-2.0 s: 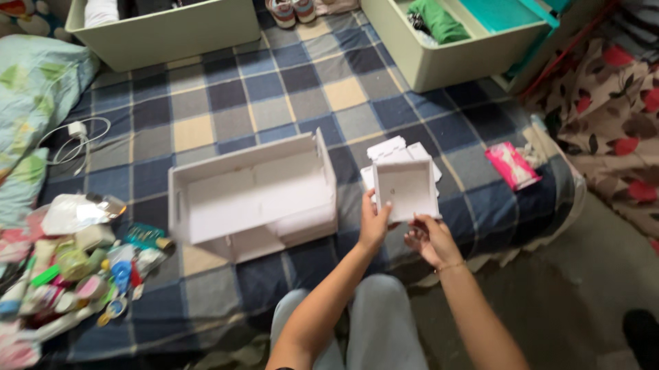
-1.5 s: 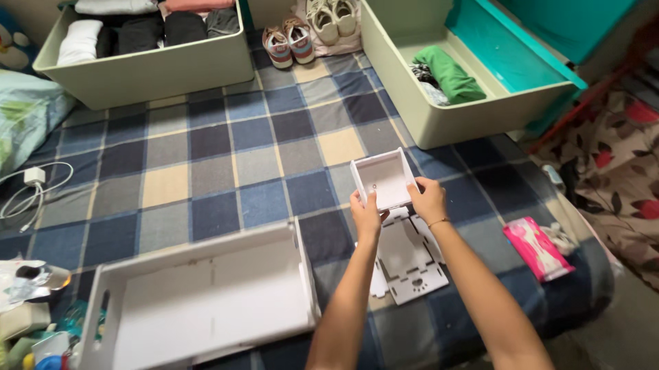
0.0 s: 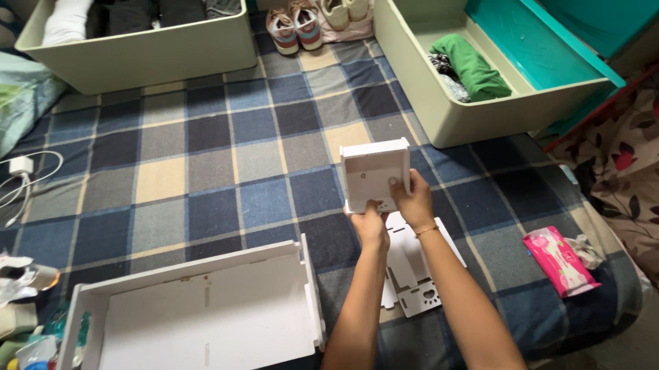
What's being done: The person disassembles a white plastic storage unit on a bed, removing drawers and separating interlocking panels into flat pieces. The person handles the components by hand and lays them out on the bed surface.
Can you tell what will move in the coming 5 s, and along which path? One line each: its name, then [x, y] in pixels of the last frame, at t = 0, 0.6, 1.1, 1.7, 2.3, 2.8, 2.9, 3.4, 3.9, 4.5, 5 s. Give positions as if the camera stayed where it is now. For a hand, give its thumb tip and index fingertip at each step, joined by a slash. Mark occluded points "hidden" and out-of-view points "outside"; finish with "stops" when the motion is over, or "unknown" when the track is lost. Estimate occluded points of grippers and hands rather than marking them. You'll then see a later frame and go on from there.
small white drawer (square base panel with ring mark): [375, 181] [394, 201] [396, 200] [406, 195] [371, 145] [385, 141] [381, 142] [361, 149] [357, 163] [387, 168] [388, 181]
white drawer front panel with paw cutout: [379, 209] [414, 227] [419, 221] [427, 224] [452, 247] [410, 196] [403, 193] [387, 198] [381, 204] hidden hidden
narrow white slotted drawer side panel: hidden hidden hidden hidden hidden hidden hidden [333, 142] [328, 176] [357, 171] [358, 187]
narrow white slotted drawer side panel: hidden hidden hidden hidden hidden hidden hidden hidden [373, 143] [411, 152] [416, 168]
white tabbed drawer back panel: hidden hidden hidden hidden hidden hidden hidden hidden [335, 147] [377, 143] [380, 155]
left hand: [375, 201]/[357, 193] [378, 202]/[365, 194] [382, 202]/[372, 195] [387, 193]/[371, 187] [357, 153]/[342, 151] [371, 147]/[360, 144] [370, 150]/[358, 149] [350, 154]/[334, 157] [339, 166]/[327, 172] [364, 170]/[364, 174] [360, 181]/[364, 190]
right hand: [392, 179]/[396, 181] [419, 182]/[416, 179] [411, 216]/[413, 212] [418, 213]/[423, 206] [447, 235]/[442, 233] [413, 189]/[408, 188] [406, 184]/[398, 188] [397, 191]/[400, 194] [392, 201]/[413, 203] [403, 168]/[414, 144] [407, 179]/[412, 159]

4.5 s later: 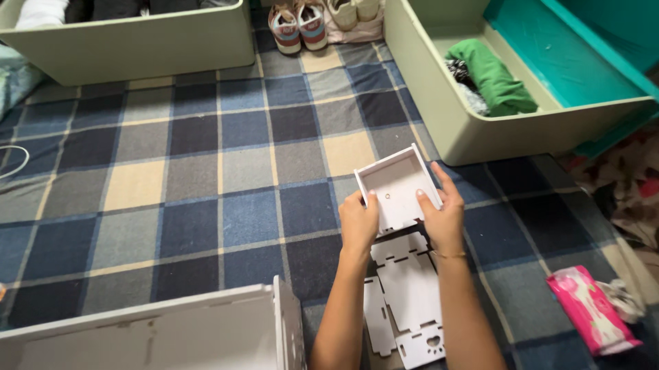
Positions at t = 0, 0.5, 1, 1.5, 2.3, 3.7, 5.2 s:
small white drawer (square base panel with ring mark): [398, 191] [398, 207] [425, 194] [434, 195] [415, 200] [354, 203] [363, 211]
narrow white slotted drawer side panel: [362, 193] [363, 210] [332, 204] [333, 219] [336, 203] stops
narrow white slotted drawer side panel: [427, 175] [426, 191] [448, 188] [455, 192] [440, 193] [447, 195] [404, 193]
white tabbed drawer back panel: [387, 162] [390, 176] [421, 163] [429, 162] [407, 169] [328, 181] [340, 185]
left hand: [371, 193]/[371, 197] [366, 206]/[370, 215] [333, 201]/[344, 204] [332, 215]/[316, 206] [348, 197]/[337, 192] [334, 203]/[309, 190] [341, 206]/[326, 200]
right hand: [417, 194]/[431, 166] [421, 207]/[428, 183] [445, 205]/[457, 181] [449, 206]/[456, 191] [435, 208]/[437, 195] [453, 206]/[465, 194] [426, 206]/[428, 198]

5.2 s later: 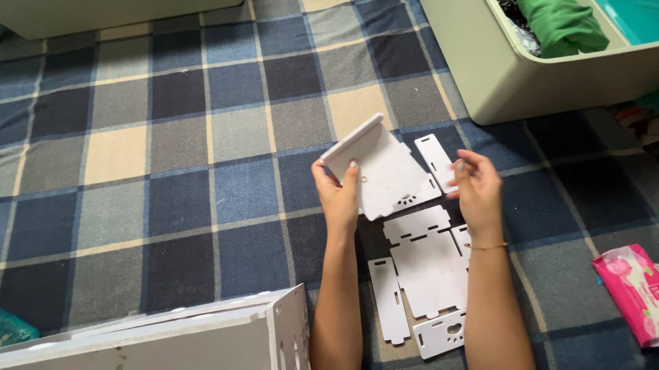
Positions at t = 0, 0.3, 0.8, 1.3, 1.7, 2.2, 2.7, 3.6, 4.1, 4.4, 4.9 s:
small white drawer (square base panel with ring mark): [379, 170] [408, 187] [411, 190] [416, 192] [421, 191] [429, 183] [475, 170] [482, 151] [389, 143] [391, 147] [387, 150]
white tabbed drawer back panel: [352, 139] [380, 154] [381, 153] [385, 156] [388, 156] [364, 139] [380, 108] [386, 108] stops
left hand: [353, 165]/[336, 157] [377, 161]/[367, 170] [373, 161]/[372, 171] [376, 167]/[375, 175] [379, 169]/[378, 171] [353, 152]/[362, 154] [371, 127]/[371, 130] [409, 109]/[417, 122] [363, 137]/[350, 131] [369, 142]/[355, 146] [462, 197]/[455, 161]
right hand: [455, 164]/[458, 153] [426, 184]/[424, 177] [429, 183]/[431, 172] [432, 184]/[432, 173] [435, 184]/[436, 172] [449, 181]/[450, 169] [498, 168]/[496, 162] [519, 162]/[502, 154] [494, 173]/[492, 155] [493, 174]/[492, 157] [499, 175]/[500, 156]

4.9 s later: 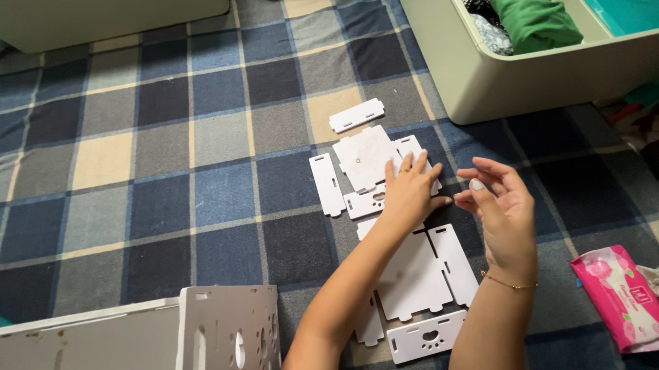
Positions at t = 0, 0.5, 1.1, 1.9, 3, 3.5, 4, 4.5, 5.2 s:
small white drawer (square base panel with ring mark): [367, 157] [367, 157] [369, 146] [395, 132] stops
narrow white slotted drawer side panel: [414, 157] [408, 144] [434, 132] stops
white plastic storage unit: [144, 337] [144, 337] [144, 337] [144, 337] [144, 337] [144, 337] [144, 337] [152, 315] [86, 239]
large white side panel with handle and paw cutouts: [230, 330] [230, 330] [230, 330] [230, 330] [230, 330] [230, 330] [230, 330] [249, 321] [185, 204]
left hand: [446, 203]/[438, 167] [440, 180]/[426, 142] [403, 175]/[381, 142] [370, 262]/[367, 220] outside outside outside outside outside
right hand: [473, 182]/[475, 161] [472, 182]/[474, 160] [469, 182]/[472, 162] [464, 179]/[435, 158] outside outside outside [290, 334]/[294, 313] [156, 269]/[195, 245]

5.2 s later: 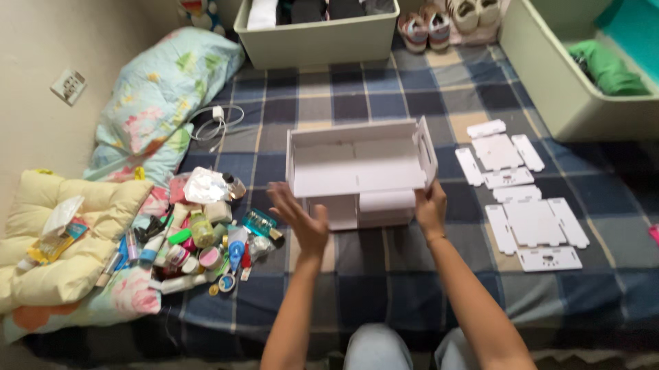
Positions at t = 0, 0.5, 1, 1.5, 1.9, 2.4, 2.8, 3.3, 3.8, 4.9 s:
white plastic storage unit: [357, 172] [356, 178] [357, 179] [356, 178] [363, 173] [362, 172] [367, 156] [373, 125] [381, 95] [379, 107]
large white side panel with handle and paw cutouts: [427, 157] [423, 161] [426, 163] [424, 162] [429, 160] [427, 153] [433, 141] [437, 111] [445, 77] [443, 86]
left hand: [320, 201]/[290, 182] [380, 187]/[391, 167] [378, 186]/[390, 169] [378, 188]/[389, 169] [359, 196]/[356, 171] [300, 172]/[299, 161] [305, 161]/[300, 150] [313, 135]/[310, 129] [321, 117]/[317, 119] [320, 131]/[312, 134]
right hand: [415, 182]/[420, 180] [416, 182]/[418, 187] [423, 187]/[421, 187] [419, 186]/[420, 185] [418, 183]/[422, 186] [420, 176]/[422, 171] [423, 166]/[428, 166] [426, 144]/[428, 141] [432, 124]/[435, 117] [440, 124]/[440, 126]

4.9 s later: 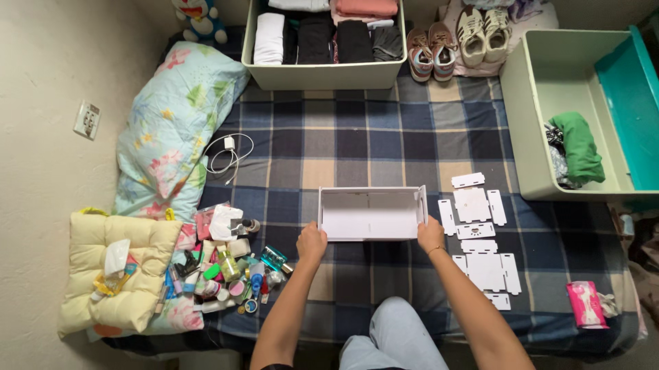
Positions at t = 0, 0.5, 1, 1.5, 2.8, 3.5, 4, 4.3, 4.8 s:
white plastic storage unit: [371, 214] [373, 217] [372, 215] [375, 198] [361, 207] [365, 194] stops
large white side panel with handle and paw cutouts: [423, 209] [426, 212] [427, 211] [422, 209] [408, 217] [412, 195] [416, 201] stops
left hand: [322, 231]/[316, 230] [409, 217]/[414, 187] [402, 235]/[414, 213] [403, 189]/[416, 183] [390, 226]/[385, 201] [385, 199]/[383, 194] stops
right hand: [420, 222]/[421, 218] [422, 220]/[425, 213] [428, 217]/[429, 210] [420, 213]/[425, 196] [414, 214]/[415, 212] [416, 193]/[418, 191] [430, 199]/[432, 198] [433, 204]/[436, 201] [425, 213]/[441, 198]

